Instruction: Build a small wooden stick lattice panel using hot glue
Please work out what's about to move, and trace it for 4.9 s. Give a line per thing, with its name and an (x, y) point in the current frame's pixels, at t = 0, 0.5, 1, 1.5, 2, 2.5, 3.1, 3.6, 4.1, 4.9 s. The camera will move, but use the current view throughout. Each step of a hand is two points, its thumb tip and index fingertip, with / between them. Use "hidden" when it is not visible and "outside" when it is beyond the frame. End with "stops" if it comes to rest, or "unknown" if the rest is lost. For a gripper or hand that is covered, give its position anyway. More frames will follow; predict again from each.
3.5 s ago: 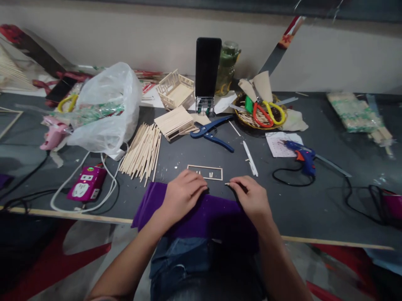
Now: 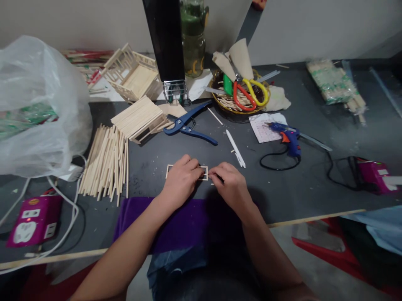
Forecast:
left hand: (202, 172)/(201, 178) (202, 172)/(200, 177) (186, 167)/(187, 169) (190, 173)/(192, 177) (191, 172)/(195, 178) (192, 172)/(192, 178) (194, 174)/(194, 179) (192, 173)/(194, 177) (194, 173)/(196, 175) (185, 165)/(187, 164)
right hand: (212, 173)/(208, 177) (211, 173)/(208, 177) (213, 172)/(209, 175) (206, 180)/(200, 181) (207, 178)/(201, 179) (212, 180)/(201, 180) (214, 178)/(202, 179) (217, 175)/(205, 175) (205, 173)/(202, 177) (204, 172)/(202, 175)

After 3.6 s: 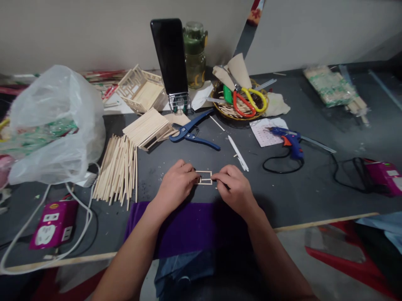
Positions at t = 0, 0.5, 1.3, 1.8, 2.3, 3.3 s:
left hand: (197, 177)/(199, 181) (199, 177)/(201, 179) (190, 169)/(193, 169) (196, 177)/(199, 180) (198, 178)/(200, 181) (186, 169)/(190, 170)
right hand: (222, 179)/(210, 179) (209, 177)/(207, 181) (209, 176)/(207, 179) (216, 173)/(214, 177) (215, 173)/(212, 177) (212, 180)/(201, 181)

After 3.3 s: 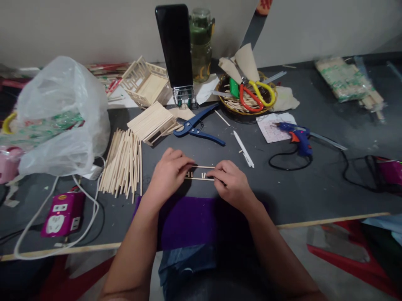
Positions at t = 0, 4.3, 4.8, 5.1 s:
left hand: (191, 164)/(195, 165) (178, 175)/(171, 175) (175, 176)/(173, 177) (172, 176)/(175, 178)

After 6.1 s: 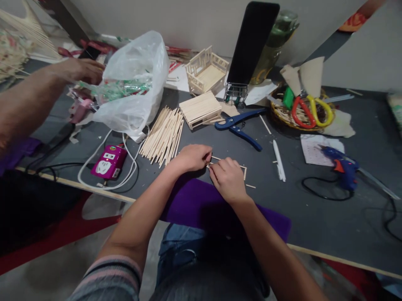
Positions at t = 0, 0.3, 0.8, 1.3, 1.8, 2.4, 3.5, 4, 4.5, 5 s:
rectangular wooden stick frame: (227, 167) (227, 166) (239, 167) (243, 174) (243, 171) (233, 156) (231, 157) stops
left hand: (204, 160)/(207, 163) (206, 158)/(207, 156) (233, 150)/(237, 148) (245, 152)/(242, 151) (246, 150)/(239, 152) (213, 150)/(211, 145) (207, 149)/(210, 149) (211, 153)/(214, 147) (206, 151)/(212, 148) (199, 151)/(209, 147)
right hand: (210, 166)/(212, 171) (213, 166)/(213, 168) (240, 152)/(237, 157) (245, 150)/(242, 155) (242, 166)/(240, 165) (232, 160)/(230, 164) (259, 154)/(252, 154) (249, 156)/(244, 156) (253, 156)/(246, 157) (253, 158)/(245, 157)

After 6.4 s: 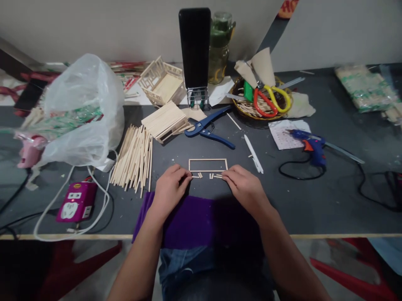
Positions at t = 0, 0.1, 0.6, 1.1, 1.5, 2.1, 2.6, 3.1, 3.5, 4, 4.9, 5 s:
short wooden stick: (195, 176) (196, 176) (197, 176) (197, 176) (197, 176) (197, 176) (197, 176) (197, 176) (199, 177) (199, 177) (198, 167) (198, 167)
tiny wooden stick piece: (250, 156) (250, 156) (250, 156) (250, 156) (250, 156) (248, 155) (234, 166) (228, 175) (232, 181) stops
left hand: (189, 175)/(190, 179) (190, 176)/(191, 179) (192, 176)/(192, 179) (190, 173)/(192, 172) (188, 171)/(190, 160) (185, 170)/(188, 160) (184, 168)/(187, 161) (192, 175)/(193, 177) (194, 176)/(196, 178) (195, 176)/(196, 178) (192, 165)/(193, 169) (192, 165)/(193, 169)
right hand: (226, 175)/(221, 178) (230, 174)/(223, 175) (226, 175)/(222, 176) (235, 170)/(231, 170) (232, 170)/(226, 165) (254, 158)/(250, 159) (241, 166)/(236, 169) (234, 178)/(229, 180) (240, 173)/(234, 174) (238, 176)/(233, 179) (228, 174)/(226, 177) (226, 174)/(225, 177)

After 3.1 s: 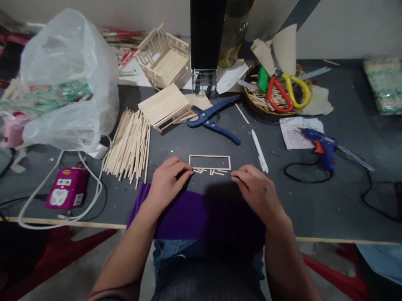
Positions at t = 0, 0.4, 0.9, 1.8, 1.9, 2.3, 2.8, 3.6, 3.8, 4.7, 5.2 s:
short wooden stick: (197, 171) (198, 172) (199, 172) (198, 161) (198, 161) (199, 161) (197, 163) stops
short wooden stick: (222, 171) (222, 171) (222, 171) (223, 171) (222, 171) (224, 172) (227, 163) (221, 166) stops
tiny wooden stick piece: (232, 175) (238, 185) stops
left hand: (191, 170)/(192, 172) (193, 171)/(195, 172) (194, 171)/(195, 173) (192, 159)/(193, 163) (192, 159)/(193, 163) (194, 160)/(193, 164) (189, 157)/(193, 159) (196, 161)/(198, 163) (196, 161)/(197, 163) (187, 158)/(190, 160) (193, 162)/(195, 164)
right hand: (235, 176)/(229, 177) (243, 171)/(237, 172) (240, 175)/(234, 176) (229, 171)/(227, 174) (228, 171)/(226, 174) (229, 173)/(229, 177) (234, 163)/(232, 167) (227, 159)/(226, 162) (223, 160)/(222, 164) (245, 156)/(240, 159) (224, 163)/(223, 167)

